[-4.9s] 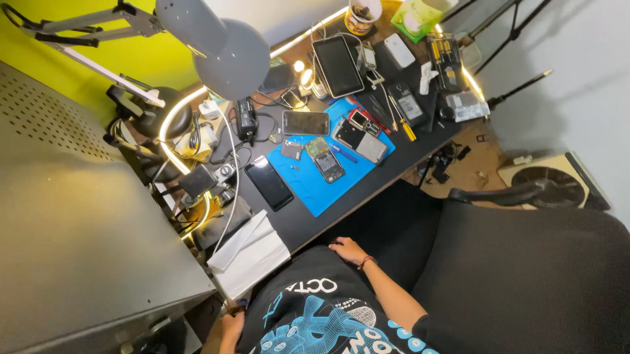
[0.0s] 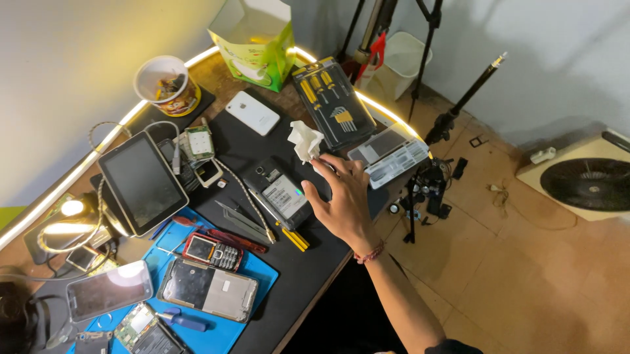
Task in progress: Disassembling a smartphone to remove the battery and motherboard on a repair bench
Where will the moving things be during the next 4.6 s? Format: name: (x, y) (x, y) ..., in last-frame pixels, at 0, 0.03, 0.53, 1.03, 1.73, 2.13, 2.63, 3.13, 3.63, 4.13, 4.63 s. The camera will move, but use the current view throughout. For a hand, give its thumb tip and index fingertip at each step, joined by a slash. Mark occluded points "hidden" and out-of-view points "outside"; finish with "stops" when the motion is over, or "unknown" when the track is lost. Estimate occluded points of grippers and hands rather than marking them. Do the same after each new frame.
crumpled white tissue: (305, 141) (315, 140) (467, 199) (457, 213) hidden hidden hidden hidden hidden hidden hidden
black and silver phone frame: (209, 290) (209, 290) (209, 290) (209, 290) (209, 290) (209, 290) (209, 290) (209, 291) (214, 284) (286, 202) (283, 200)
right hand: (306, 183)/(313, 161) (313, 184)/(319, 162) (464, 220)/(468, 218) (444, 232)/(448, 224) (308, 303)/(305, 301) outside (201, 343)/(191, 327) (205, 338)/(193, 300) (205, 329)/(201, 278) (273, 234)/(285, 195) (213, 309)/(209, 292)

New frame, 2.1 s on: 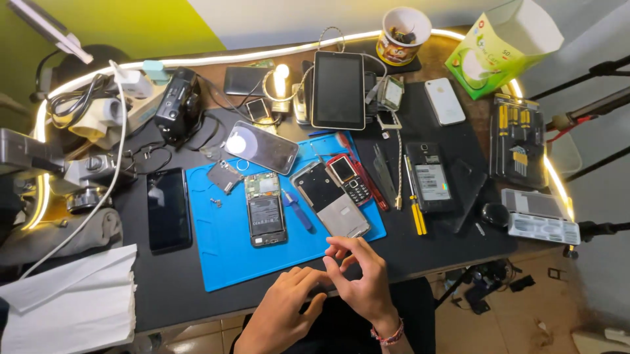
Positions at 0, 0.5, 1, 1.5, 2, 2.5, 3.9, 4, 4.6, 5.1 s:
black and silver phone frame: (330, 202) (330, 202) (325, 201) (332, 198) (431, 181) (427, 177) stops
pale gold phone back cover: hidden hidden hidden hidden (344, 184) (338, 187) (320, 192) (311, 191) (318, 212) (318, 212)
dark Samsung smartphone: (261, 148) (261, 148) (261, 148) (261, 148) (261, 148) (261, 148) (261, 148) (261, 148) (258, 147) (280, 145)
left hand: (324, 297)/(334, 286) (308, 254)/(313, 246) (302, 216)/(301, 197) (316, 191)/(307, 171) (425, 197)/(427, 179) (315, 182)/(315, 163) (281, 176)/(287, 162) (263, 174)/(271, 160) (254, 174)/(254, 158) (281, 143)/(274, 126)
right hand: (328, 258)/(326, 240) (330, 228)/(338, 210) (317, 229)/(334, 195) (326, 222)/(354, 183) (429, 195)/(466, 173) (347, 213)/(357, 197) (308, 220)/(327, 187) (301, 212)/(315, 182) (277, 150)/(279, 130) (282, 174)/(276, 174)

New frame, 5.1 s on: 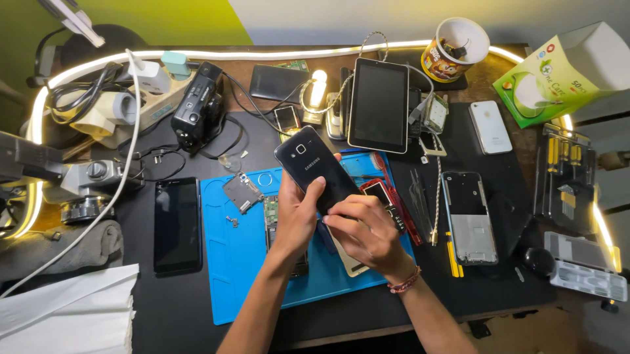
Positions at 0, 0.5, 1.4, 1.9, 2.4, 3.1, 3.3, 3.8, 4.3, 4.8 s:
dark Samsung smartphone: (317, 172) (336, 202) (345, 200) (352, 210) (425, 231) (391, 181) (341, 167) stops
braided charging cable: (438, 200) (438, 200) (438, 200) (438, 200) (438, 200) (451, 177) (413, 174) (429, 166) stops
left hand: (326, 176)/(317, 154) (333, 197)/(330, 186) (324, 189)/(354, 175) (334, 194)/(381, 204) (435, 217)/(469, 240) (385, 172)/(428, 168) (330, 166)/(363, 145) (351, 168)/(347, 139) (349, 169)/(339, 141) (366, 179)/(342, 137)
right hand: (326, 215)/(322, 218) (327, 235)/(348, 207) (334, 227)/(348, 213) (361, 258)/(368, 234) (466, 250)/(461, 241) (462, 204)/(451, 205) (425, 172)/(424, 166) (415, 168)/(418, 171) (410, 168)/(411, 179) (409, 166)/(407, 184)

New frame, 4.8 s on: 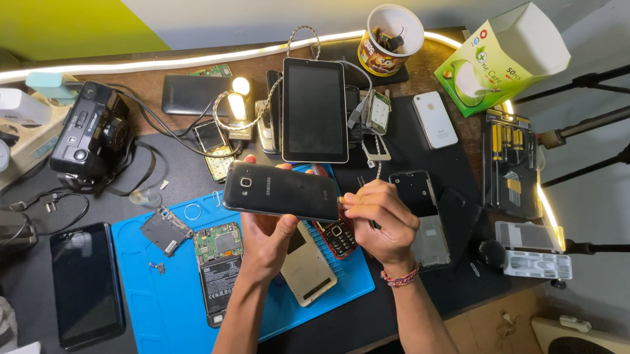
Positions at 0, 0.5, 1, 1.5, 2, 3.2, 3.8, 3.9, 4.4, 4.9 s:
dark Samsung smartphone: (282, 192) (282, 190) (284, 190) (267, 183) (288, 180) (284, 178) (283, 179) (284, 179) (270, 185) (268, 190)
left hand: (296, 214)/(266, 163) (298, 210)/(249, 158) (299, 207)/(249, 158) (274, 186)/(246, 156) (292, 192)/(276, 174) (287, 191)/(270, 177) (288, 193)/(267, 174) (291, 192)/(268, 173) (269, 196)/(267, 191) (268, 204)/(267, 203)
right hand: (345, 192)/(344, 213) (347, 190)/(343, 193) (342, 189)/(341, 193) (355, 179)/(353, 179) (351, 182)/(345, 181) (341, 192)/(339, 191) (341, 193)/(339, 192) (342, 192)/(339, 192) (362, 187)/(364, 185) (340, 195)/(349, 189)

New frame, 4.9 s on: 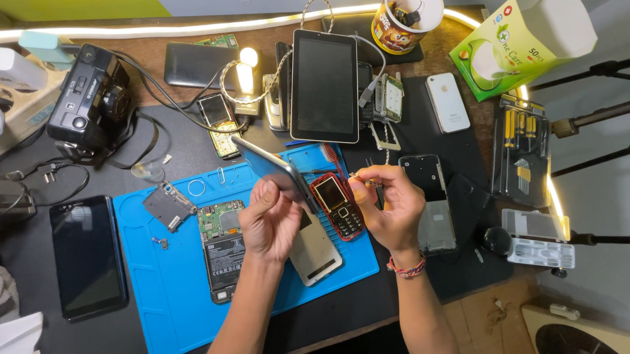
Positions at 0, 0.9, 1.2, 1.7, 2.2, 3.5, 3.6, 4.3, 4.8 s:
dark Samsung smartphone: (276, 173) (287, 166) (285, 167) (298, 169) (330, 149) (337, 154) stops
braided charging cable: (385, 161) (388, 159) (390, 159) (383, 167) (392, 180) (402, 175) stops
left hand: (274, 188)/(273, 186) (291, 172)/(261, 157) (294, 174)/(266, 158) (307, 177)/(277, 162) (293, 174)/(269, 156) (296, 175)/(280, 155) stops
right hand: (352, 180)/(361, 175) (346, 172)/(346, 183) (343, 172)/(341, 186) (343, 171)/(342, 161) (368, 166)/(366, 160) (389, 158)/(383, 154) stops

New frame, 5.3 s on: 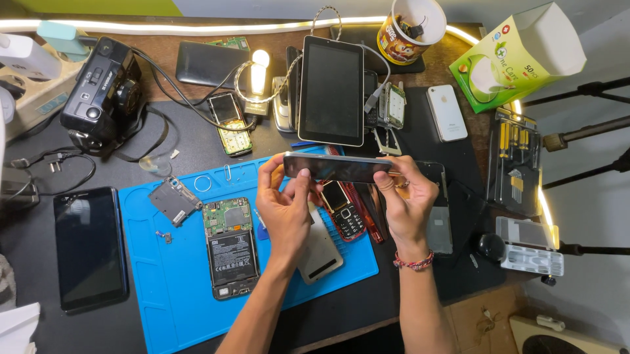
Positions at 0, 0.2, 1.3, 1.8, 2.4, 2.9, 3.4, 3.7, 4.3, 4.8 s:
dark Samsung smartphone: (338, 167) (334, 169) (328, 173) (329, 174) (325, 174) (323, 175) stops
braided charging cable: (402, 181) (398, 180) (388, 184) hidden hidden hidden hidden hidden hidden hidden
left hand: (306, 174)/(290, 156) (312, 174)/(292, 156) (306, 185)/(292, 170) (307, 183)/(293, 170) (304, 185)/(289, 170) (303, 188)/(287, 167) stops
right hand: (376, 168)/(378, 161) (373, 172)/(375, 164) (369, 176)/(368, 176) (371, 176)/(370, 177) (366, 177)/(366, 178) (365, 179)/(363, 180) stops

